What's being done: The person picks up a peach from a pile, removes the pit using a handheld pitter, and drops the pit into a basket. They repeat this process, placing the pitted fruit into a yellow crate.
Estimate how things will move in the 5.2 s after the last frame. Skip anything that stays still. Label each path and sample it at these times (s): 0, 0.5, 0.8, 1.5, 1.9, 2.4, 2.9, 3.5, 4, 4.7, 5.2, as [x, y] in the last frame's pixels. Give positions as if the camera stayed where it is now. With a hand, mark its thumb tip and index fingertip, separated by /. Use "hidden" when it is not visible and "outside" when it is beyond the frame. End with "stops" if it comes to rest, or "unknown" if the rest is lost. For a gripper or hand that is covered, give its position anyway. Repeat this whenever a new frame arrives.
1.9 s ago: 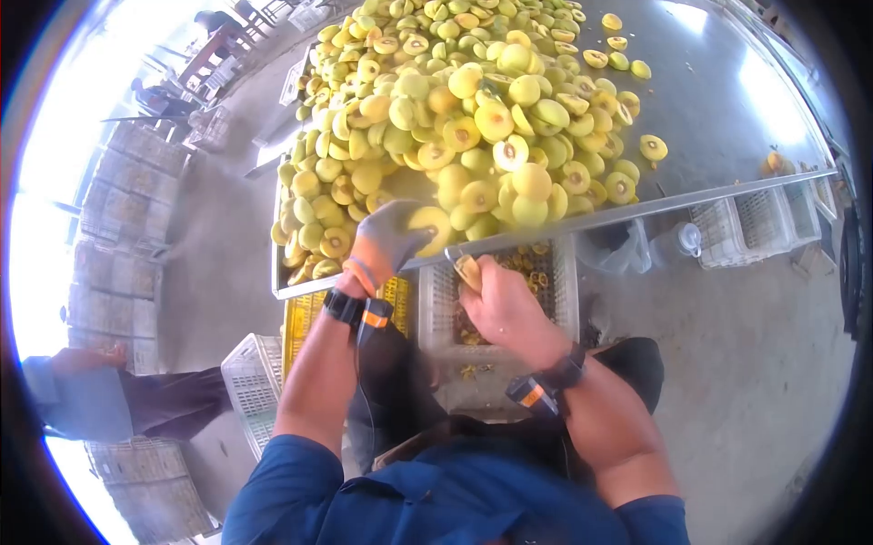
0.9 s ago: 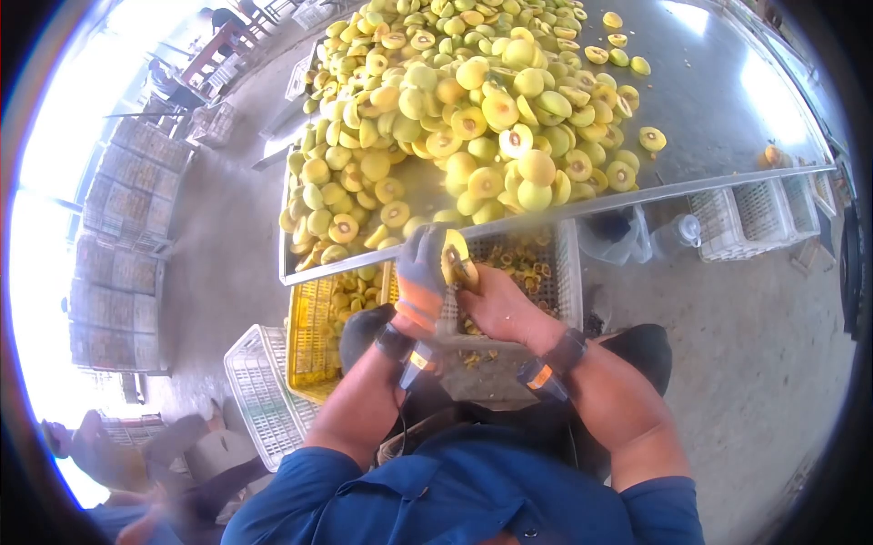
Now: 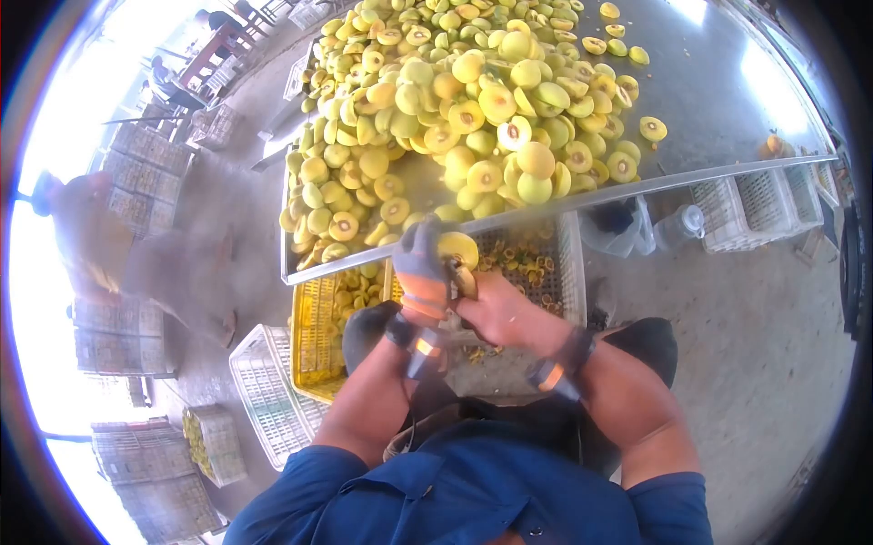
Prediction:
wooden-handled pitter: [462, 278] [464, 284] [463, 294] [461, 298] [452, 298] [456, 290] [467, 259] [475, 245] [471, 251] [461, 264] [454, 289]
yellow peach half: [457, 252] [461, 256] [465, 264] [329, 292] hidden hidden hidden hidden hidden hidden hidden
yellow peach half: [396, 210] [396, 210] [396, 210] [396, 210] [396, 210] [423, 193] [424, 178] [449, 228] [449, 231] [451, 241] [447, 258]
left hand: [440, 236]/[445, 219] [447, 238]/[451, 225] [449, 242]/[456, 238] [313, 271]/[316, 264] [382, 189]/[362, 180] [423, 171]/[397, 173] [423, 175]/[417, 165] [447, 222]/[450, 199] [447, 215]/[454, 211] [450, 227]/[452, 209] [447, 241]/[451, 226]
right hand: [453, 297]/[451, 295] [455, 314]/[446, 311] [451, 324]/[447, 327] [454, 322]/[462, 327] [447, 315]/[453, 306] [451, 306]/[459, 302] [460, 274]/[469, 270] [464, 264]/[469, 261] [458, 270]/[458, 276] [452, 291]/[454, 296] [444, 313]/[460, 325]

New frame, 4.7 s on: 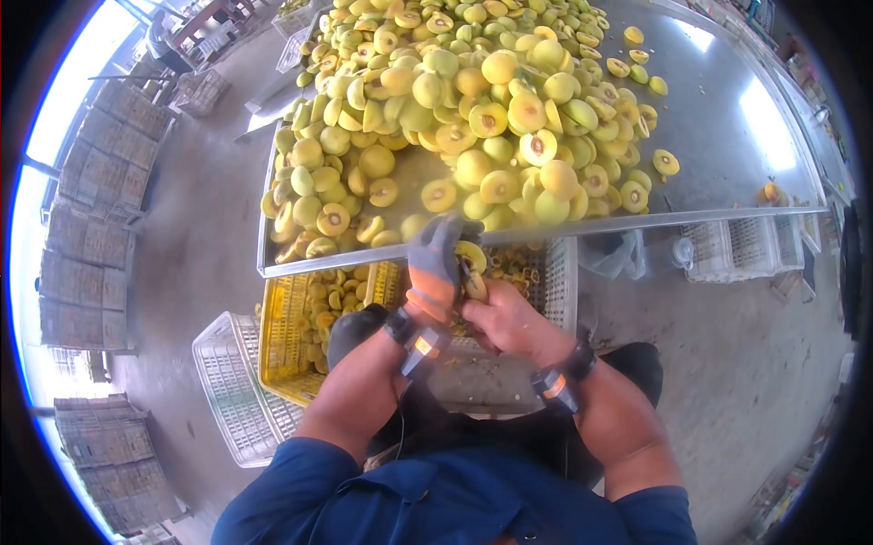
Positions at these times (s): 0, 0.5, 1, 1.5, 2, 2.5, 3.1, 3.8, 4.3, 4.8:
wooden-handled pitter: [473, 283] [469, 312] [468, 345] [474, 305] [476, 274] [489, 265] [478, 289] [478, 337] [474, 294] [496, 298]
yellow peach half: [468, 258] [467, 279] [368, 294] hidden hidden hidden hidden hidden hidden hidden
yellow peach half: [438, 195] [438, 195] [438, 195] [438, 195] [441, 192] [466, 239] [463, 261] [400, 286] [447, 301] [363, 311]
left hand: [465, 242]/[469, 221] [466, 259]/[472, 243] [360, 272]/[358, 257] [327, 233]/[320, 225] [442, 198]/[429, 180] [462, 244]/[452, 226] [455, 259]/[455, 231] [395, 279]/[396, 261] [442, 296]/[440, 273] [360, 304]/[356, 283]
right hand: [462, 312]/[461, 316] [455, 337]/[472, 351] [458, 370]/[465, 382] [463, 325]/[469, 331] [473, 292]/[481, 286] [486, 284]/[495, 277] [467, 308]/[465, 312] [468, 360]/[481, 373] [453, 324]/[464, 301] [488, 315]/[503, 299]

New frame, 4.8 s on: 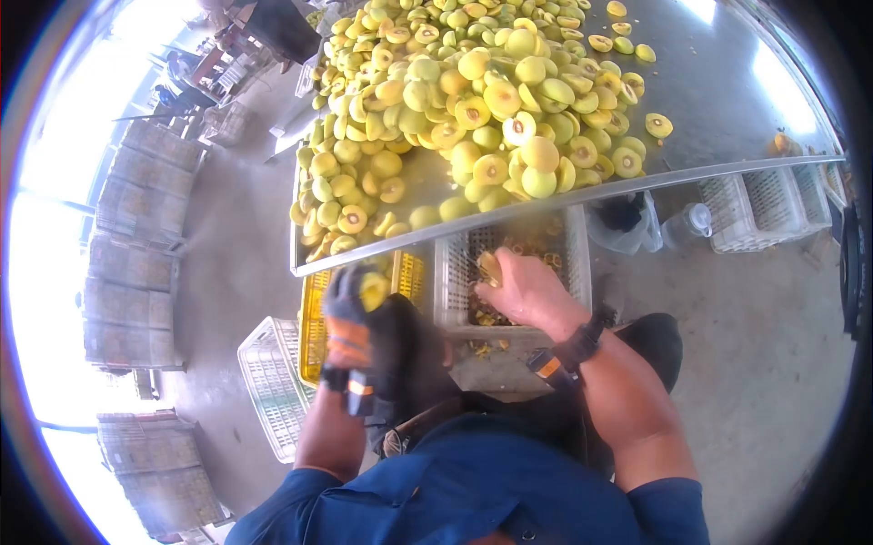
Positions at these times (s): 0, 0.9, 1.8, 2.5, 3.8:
wooden-handled pitter: [490, 268] [473, 257] [475, 250] [469, 254] [483, 286]
yellow-green peach half: [456, 208] hidden [459, 235] [454, 236] hidden
left hand: [371, 284]/[366, 266] [465, 201]/[451, 191] [452, 232]/[455, 209] [451, 233]/[453, 211] [311, 282]/[308, 281]
right hand: [482, 283]/[498, 270] [476, 274]/[487, 263] [472, 270]/[476, 262] [461, 280]/[465, 288] [489, 306]/[501, 303]

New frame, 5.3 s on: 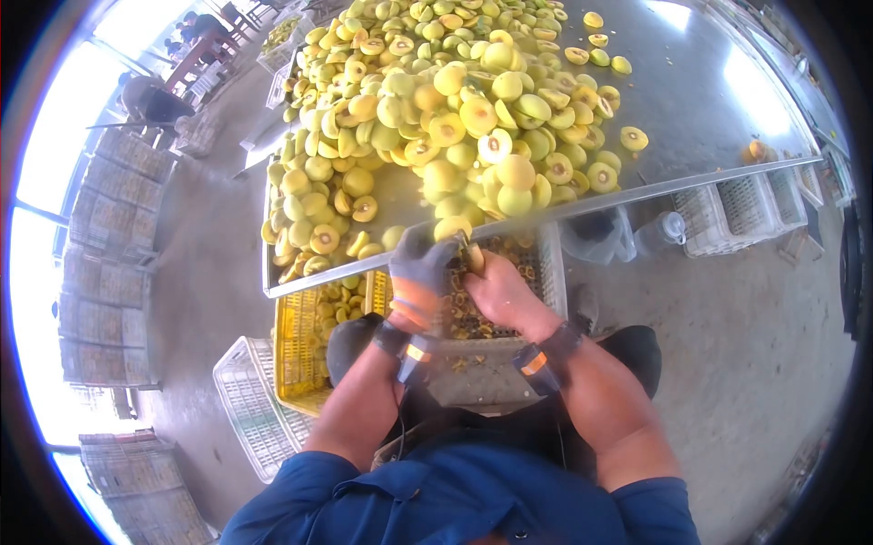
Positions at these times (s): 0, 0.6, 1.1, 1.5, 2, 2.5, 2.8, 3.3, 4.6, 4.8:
wooden-handled pitter: [472, 255] [470, 257] [463, 268] [462, 273] [468, 263] [457, 270] [455, 268] [447, 290] [468, 292] [472, 284]
yellow peach half: [453, 232] [450, 239] [445, 252] [444, 255] [449, 241] [439, 244] [446, 248] [443, 263] hidden hidden
left hand: [456, 242]/[444, 226] [448, 246]/[446, 224] [440, 257]/[440, 234] [444, 261]/[441, 235] [439, 248]/[439, 222] [432, 246]/[434, 227] [437, 243]/[437, 224] [441, 247]/[446, 231] [283, 292]/[274, 284] [374, 223]/[358, 199]
right hand: [464, 275]/[460, 268] [469, 277]/[480, 266] [464, 291]/[472, 280] [454, 297]/[459, 292] [457, 288]/[462, 290] [445, 286]/[440, 284] [454, 288]/[453, 281] [433, 307]/[438, 306] [466, 314]/[477, 311] [470, 302]/[480, 300]

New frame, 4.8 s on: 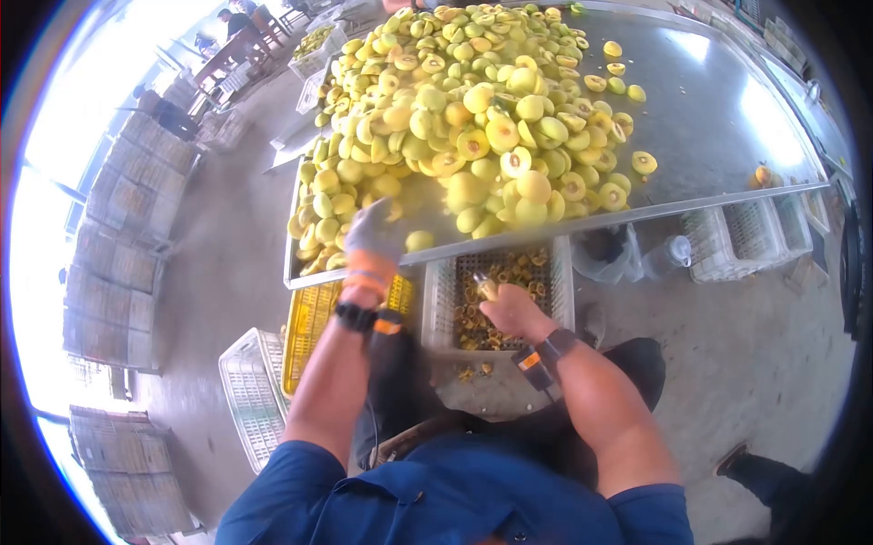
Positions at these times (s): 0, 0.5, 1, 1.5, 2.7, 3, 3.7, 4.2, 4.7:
wooden-handled pitter: [487, 289] [489, 257] [492, 260] [484, 268] [468, 313] [469, 323] [499, 259] [496, 262] [511, 262]
yellow peach half: [391, 210] [445, 197] [467, 244] [464, 255] [414, 262] hidden hidden hidden hidden
yellow peach half: hidden hidden hidden hidden hidden hidden [464, 214] [480, 242] [377, 258]
left hand: [402, 222]/[389, 199] [441, 200]/[448, 178] [460, 250]/[467, 222] [463, 257]/[463, 233] [407, 247]/[403, 236] [304, 281]/[301, 280] [461, 212]/[465, 208] [472, 247]/[478, 225] [372, 269]/[372, 246]
right hand: [484, 306]/[493, 306] [481, 274]/[484, 269] [482, 280]/[476, 278] [480, 286]/[478, 282] [462, 333]/[468, 341] [465, 337]/[472, 333] [487, 276]/[485, 277] [486, 285]/[479, 291] [497, 278]/[497, 284]

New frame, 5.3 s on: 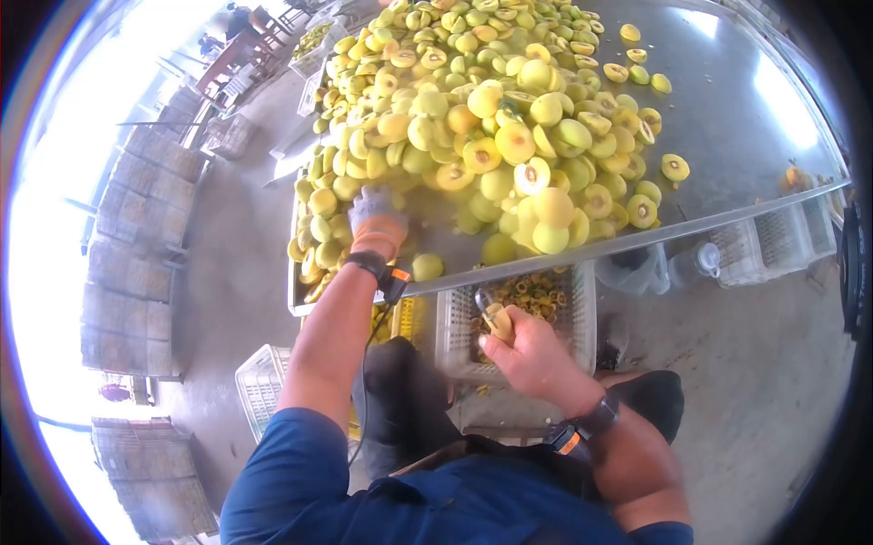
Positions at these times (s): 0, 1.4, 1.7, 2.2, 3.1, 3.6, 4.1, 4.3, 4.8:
wooden-handled pitter: [496, 319] [490, 320] [485, 320] [473, 339] [463, 351] [490, 337] [510, 324] [507, 325] [518, 292]
yellow-green peach half: [390, 200] [465, 296] [471, 299] [473, 306] [408, 301] hidden hidden hidden hidden
left hand: [404, 213]/[385, 190] [471, 299]/[467, 271] [471, 299]/[476, 273] [462, 295]/[466, 272] [399, 285]/[398, 270] [314, 315]/[310, 306] [457, 312]/[469, 299] [456, 230]/[455, 209] [477, 184]/[459, 168]
right hand: [487, 339]/[496, 336] [474, 341]/[476, 351] [475, 346]/[475, 350] [464, 366]/[467, 373] [456, 376]/[463, 369] [493, 354]/[505, 345] [507, 340]/[518, 328] [507, 340]/[518, 329] [514, 307]/[522, 295]

